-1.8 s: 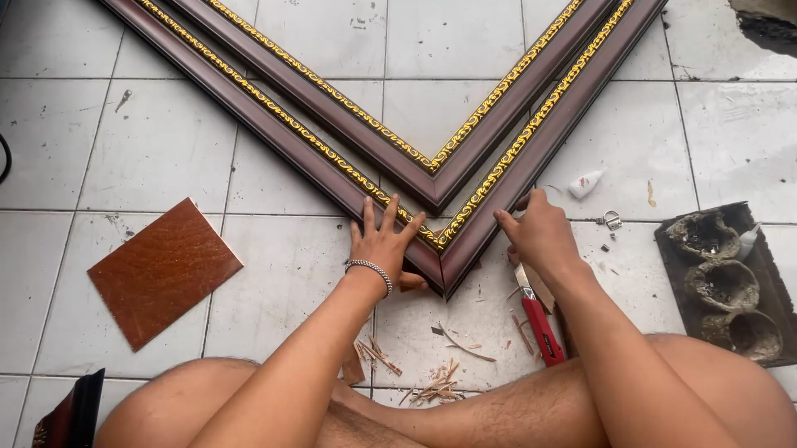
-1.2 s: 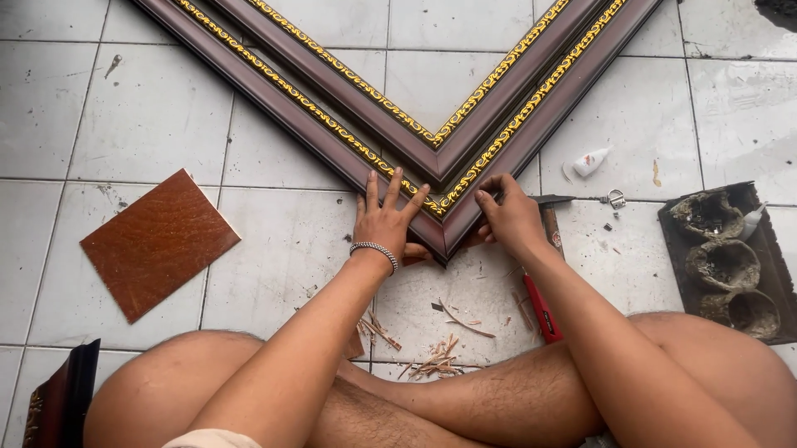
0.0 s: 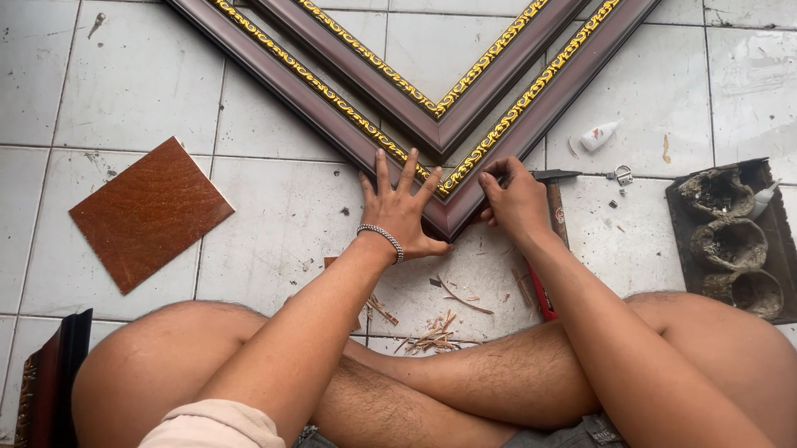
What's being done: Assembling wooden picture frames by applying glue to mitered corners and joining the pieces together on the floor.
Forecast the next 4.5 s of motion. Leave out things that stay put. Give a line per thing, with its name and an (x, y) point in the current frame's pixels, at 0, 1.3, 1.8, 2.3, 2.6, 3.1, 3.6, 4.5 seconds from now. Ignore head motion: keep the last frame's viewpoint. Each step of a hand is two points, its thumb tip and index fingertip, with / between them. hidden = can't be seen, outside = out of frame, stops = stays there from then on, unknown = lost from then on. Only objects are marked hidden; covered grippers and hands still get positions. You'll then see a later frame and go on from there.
small white glue bottle: (598, 137) (598, 137) (598, 137) (598, 137) (598, 137) (598, 137) (611, 154) (475, 262)
left hand: (445, 252)/(440, 171) (429, 235)/(426, 165) (429, 231)/(467, 186) (444, 228)/(472, 225) (441, 225)/(466, 225) (440, 235)/(463, 230) (434, 233)/(463, 229) (441, 232)/(469, 228)
right hand: (483, 176)/(486, 174) (473, 205)/(468, 229) (465, 209)/(461, 234) (454, 236)/(457, 265) (563, 181)/(559, 213) (626, 134)/(623, 154) (611, 137)/(624, 148) (470, 279)/(484, 266)

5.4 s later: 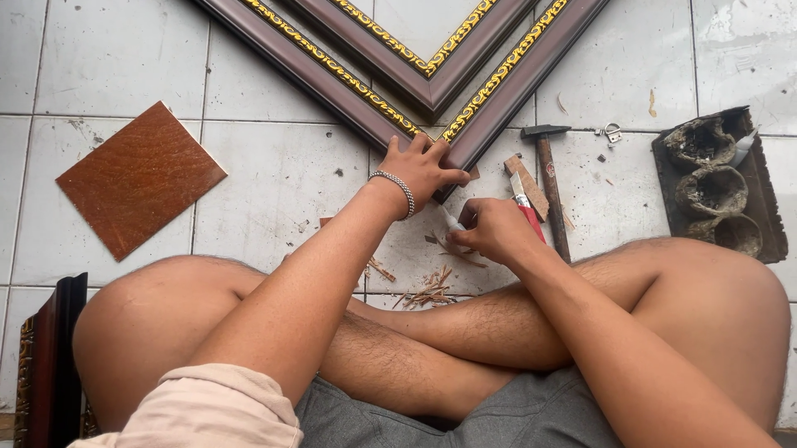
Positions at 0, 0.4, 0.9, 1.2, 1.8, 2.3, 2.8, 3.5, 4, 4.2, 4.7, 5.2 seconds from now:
small white glue bottle: (453, 224) (452, 224) (452, 223) (452, 223) (453, 224) (451, 223) (453, 222) (597, 115) stops
thin curved wood sliver: (462, 258) (462, 258) (462, 258) (462, 258) (462, 258) (462, 258) (462, 258) (462, 258) (462, 258) (462, 258) (462, 258) (443, 244)
right hand: (452, 235)/(465, 227) (450, 236)/(464, 227) (451, 235)/(462, 228) (450, 235)/(463, 228) (449, 235)/(462, 228) (450, 235)/(462, 227) (457, 236)/(467, 229) (586, 115)/(607, 108) (588, 123)/(609, 114) (584, 130)/(615, 110) (472, 206)/(468, 209) (440, 241)/(443, 244)

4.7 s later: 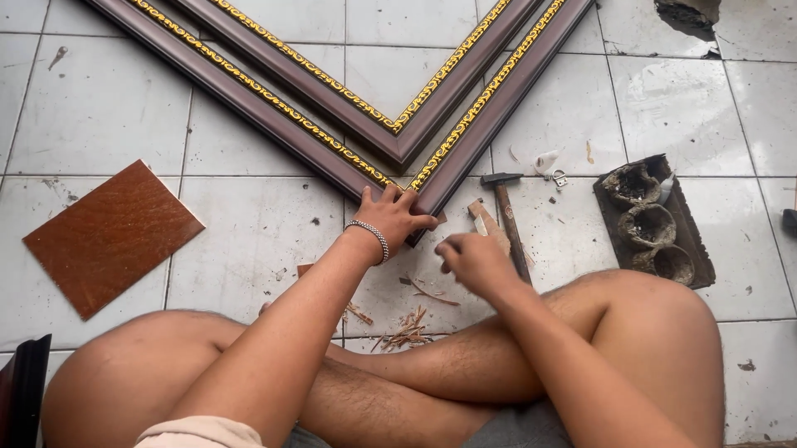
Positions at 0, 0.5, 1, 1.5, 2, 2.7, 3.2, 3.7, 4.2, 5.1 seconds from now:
small white glue bottle: (545, 161) (545, 161) (545, 161) (545, 161) (545, 161) (545, 161) (545, 161) (554, 159) (502, 182) (426, 262)
thin curved wood sliver: (433, 296) (418, 284) (454, 315) stops
left hand: (404, 232)/(429, 228) (404, 231)/(429, 228) (406, 234)/(430, 227) (407, 232)/(430, 226) (412, 248)/(429, 228) (401, 200)/(405, 203) (391, 210)/(366, 216) (384, 251)/(420, 212) (394, 231)/(427, 226) (399, 230)/(422, 232)
right hand: (443, 248)/(440, 250) (415, 282)/(418, 285) (419, 257)/(431, 263) (425, 258)/(436, 276) (446, 244)/(452, 255) (440, 245)/(447, 248) (588, 159)/(585, 157) (542, 165)/(555, 151) (503, 176)/(501, 169) (423, 272)/(437, 269)

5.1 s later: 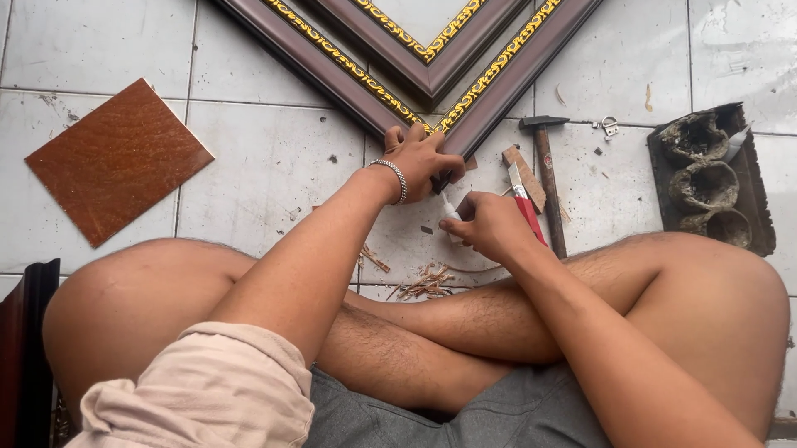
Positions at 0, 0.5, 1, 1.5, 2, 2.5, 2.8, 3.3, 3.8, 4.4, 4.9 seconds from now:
small white glue bottle: (451, 213) (450, 211) (449, 209) (450, 209) (449, 208) (448, 207) (448, 207) (449, 208) (449, 207) (447, 232) (443, 250)
right hand: (446, 224)/(461, 221) (443, 224)/(456, 222) (445, 221)/(457, 219) (446, 219)/(459, 216) (446, 218)/(460, 217) (446, 218)/(460, 217) (445, 218)/(459, 217) (445, 217)/(458, 218) (447, 218)/(459, 217) (445, 242)/(456, 234) (444, 262)/(454, 252)

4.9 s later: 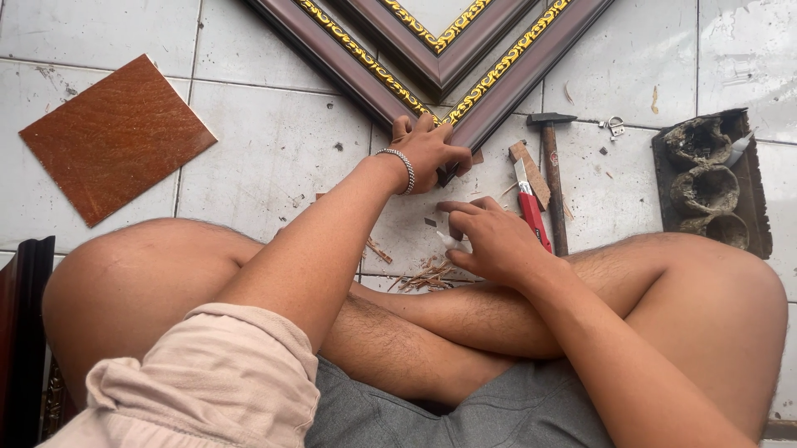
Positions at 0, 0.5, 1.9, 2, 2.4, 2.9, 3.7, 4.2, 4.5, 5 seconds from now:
small white glue bottle: (450, 241) (509, 185) (512, 172) (512, 169) (518, 133) (497, 104) (477, 114) (474, 116) stops
left hand: (428, 171)/(452, 172) (441, 185)/(454, 173) (445, 191)/(453, 173) (444, 191)/(453, 172) (431, 156)/(439, 151) (436, 163)/(418, 114) (432, 171)/(425, 103) stops
right hand: (450, 254)/(460, 245) (501, 195)/(513, 189) (502, 180)/(517, 176) (503, 179)/(518, 173) (512, 147)/(526, 134) (493, 118)/(495, 97) (480, 122)/(474, 109) (477, 125)/(471, 111) (476, 128)/(470, 114) (473, 130)/(463, 115)

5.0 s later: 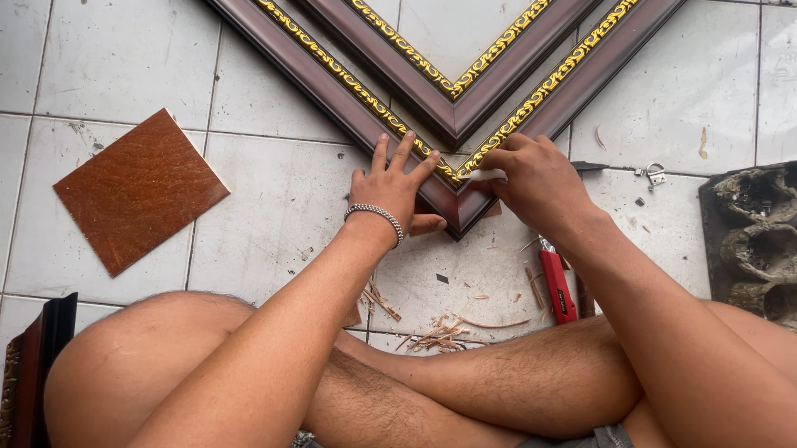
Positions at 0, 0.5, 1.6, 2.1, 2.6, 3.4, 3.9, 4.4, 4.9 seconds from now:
small white glue bottle: (486, 175) (485, 175) (486, 174) (639, 117) (662, 131) stops
right hand: (489, 184)/(479, 169) (490, 182)/(479, 169) (485, 184)/(483, 170) (624, 134)/(644, 113) (662, 138)/(700, 131) (514, 150)/(518, 185) (518, 151)/(518, 184) (520, 152)/(520, 182) (503, 241)/(503, 219)

